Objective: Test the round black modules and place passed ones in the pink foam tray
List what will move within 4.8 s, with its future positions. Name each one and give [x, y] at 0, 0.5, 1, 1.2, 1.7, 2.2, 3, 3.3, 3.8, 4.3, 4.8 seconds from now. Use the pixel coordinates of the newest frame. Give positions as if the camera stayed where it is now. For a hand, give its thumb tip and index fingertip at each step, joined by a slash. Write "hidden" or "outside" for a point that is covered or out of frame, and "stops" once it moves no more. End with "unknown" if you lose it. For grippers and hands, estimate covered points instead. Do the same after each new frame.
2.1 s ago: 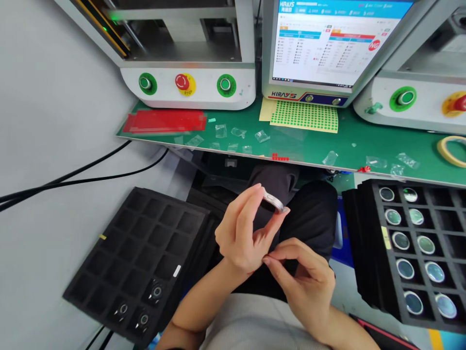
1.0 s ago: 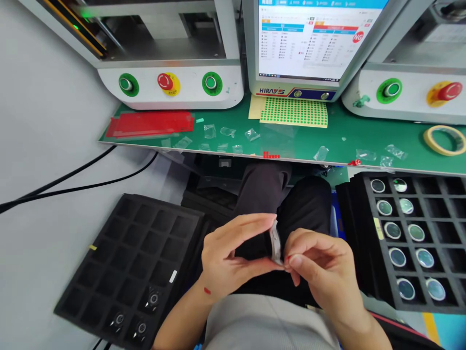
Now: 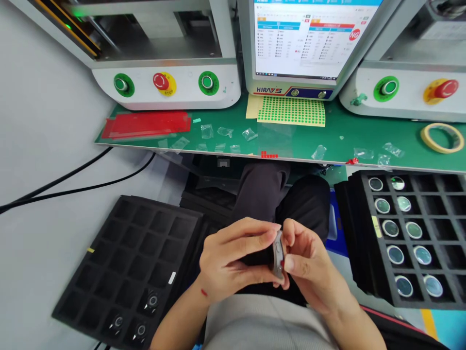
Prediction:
round black module with silver rim: [278, 255] [264, 234] [268, 237] [268, 240] [285, 250] [280, 248] [279, 277] [280, 285] [281, 283] [276, 273] [300, 202]
small red tape piece: [282, 263] [259, 227] [264, 234] [269, 241] [270, 240] [271, 238] hidden hidden hidden hidden hidden
small red tape piece: [204, 292] [206, 275] [213, 287] [217, 291] [231, 309] [215, 284] hidden hidden hidden hidden hidden
left hand: [284, 279]/[283, 233] [256, 231]/[270, 234] [267, 238]/[274, 243] [270, 244]/[278, 245] [279, 261]/[290, 237] [272, 244]/[283, 252] [264, 244]/[276, 264] [263, 257]/[275, 275] [264, 260]/[278, 267] [261, 250]/[274, 265] [260, 207]/[277, 213]
right hand: [287, 262]/[294, 252] [323, 230]/[320, 243] [291, 241]/[287, 232] [275, 246]/[272, 231] [283, 251]/[273, 238] [282, 274]/[281, 238] [272, 297]/[291, 288] [274, 311]/[300, 303] [274, 314]/[296, 300] unknown

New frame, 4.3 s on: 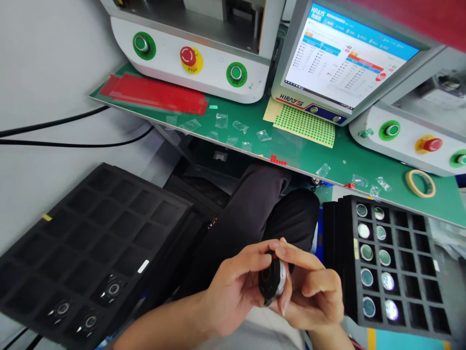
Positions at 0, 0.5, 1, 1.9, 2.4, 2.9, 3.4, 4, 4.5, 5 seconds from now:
round black module with silver rim: [273, 278] [301, 212] [314, 151] stops
round black module with silver rim: [62, 310] [62, 310] [62, 310] [62, 310] [62, 310] [62, 310] [55, 315] [48, 320] [200, 246] [287, 255]
small red tape piece: hidden hidden [226, 234] [239, 244] [243, 244] [247, 243] [256, 255] [246, 265] [272, 238] [296, 212]
left hand: [277, 252]/[284, 269] [273, 209]/[284, 218] [252, 210]/[266, 227] [244, 197]/[253, 209] [246, 195]/[254, 209] [254, 190]/[258, 207] [113, 240]/[110, 247] [60, 309]/[48, 318] [205, 247]/[207, 237] [285, 283]/[299, 237]

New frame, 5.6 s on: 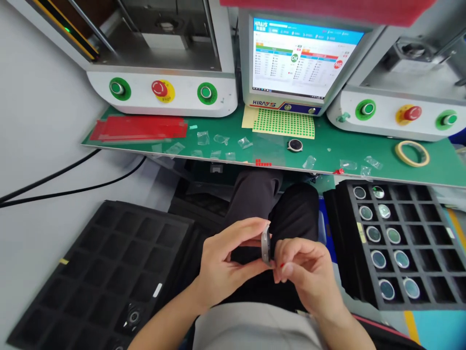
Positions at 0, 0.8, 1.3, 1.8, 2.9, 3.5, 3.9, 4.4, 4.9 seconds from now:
round black module with silver rim: [267, 246] [272, 254] [274, 249] [244, 231] [252, 244] [263, 248] [260, 269] [260, 272] [262, 278]
small red tape piece: [282, 264] [277, 266] [277, 261] [247, 223] [265, 244] hidden hidden hidden hidden
left hand: [271, 266]/[267, 226] [277, 271]/[277, 235] [274, 271]/[279, 229] [244, 226]/[264, 225] [266, 250]/[275, 242] [271, 254]/[281, 244] [265, 247]/[275, 261] [261, 242]/[279, 267] [259, 248]/[276, 272]
right hand: [279, 265]/[283, 269] [273, 271]/[279, 270] [279, 259]/[288, 255] [321, 265]/[323, 276] [263, 246]/[252, 227] [271, 249]/[263, 234] [264, 291]/[280, 250] [273, 296]/[286, 261] [264, 302]/[284, 262]

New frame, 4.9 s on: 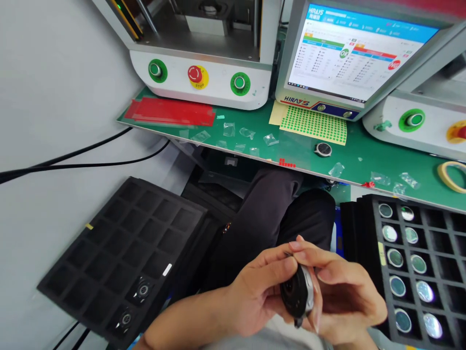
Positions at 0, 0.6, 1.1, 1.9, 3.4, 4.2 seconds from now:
round black module with silver rim: [298, 290] [296, 280] [294, 271] [307, 146] [301, 132] [302, 135]
round black module with silver rim: [210, 9] [210, 9] [210, 9] [210, 9] outside [255, 122]
left hand: [295, 255]/[306, 283] [292, 252]/[304, 271] [288, 242]/[306, 270] [287, 168]/[295, 175] [211, 0]/[202, 1] [294, 136]/[292, 125]
right hand: [289, 312]/[321, 276] [288, 303]/[321, 270] [292, 296]/[318, 263] [300, 160]/[308, 146] outside [338, 153]/[342, 136]

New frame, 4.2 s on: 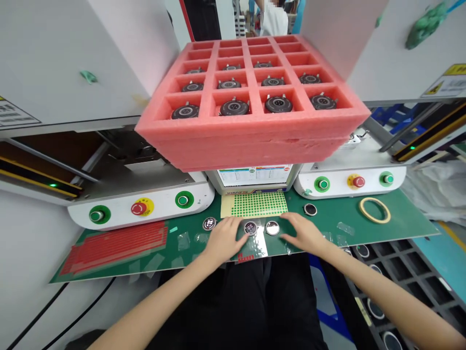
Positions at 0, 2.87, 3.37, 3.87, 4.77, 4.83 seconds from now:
round black module with silver rim: [250, 227] hidden hidden [143, 152] hidden hidden
round black module with silver rim: [210, 224] [210, 224] [210, 224] [210, 225] outside outside

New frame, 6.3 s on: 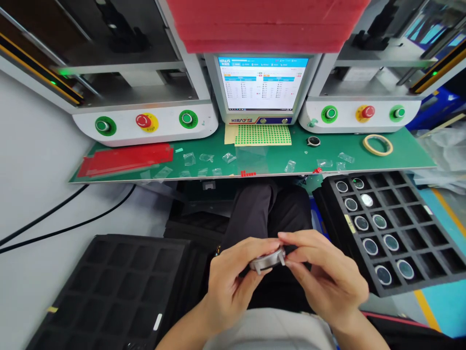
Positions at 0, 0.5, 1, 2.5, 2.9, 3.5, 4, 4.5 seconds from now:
round black module with silver rim: [268, 261] [256, 210] [250, 213] [261, 232] [269, 241] [269, 239] [265, 237] [294, 225]
small red tape piece: hidden hidden [229, 279] [211, 256] [217, 261] [220, 260] [220, 261] [257, 260]
left hand: [268, 267]/[280, 247] [253, 219]/[258, 204] [250, 218]/[253, 207] [261, 216]/[271, 236] [268, 219]/[270, 252] [269, 219]/[271, 251] [265, 217]/[269, 243] [287, 221]/[290, 230]
right hand: [286, 259]/[284, 263] [240, 292]/[242, 298] [268, 215]/[273, 214] [297, 168]/[291, 169] [287, 267]/[274, 259] [287, 261]/[275, 255] [279, 259]/[269, 248] [308, 226]/[301, 219]

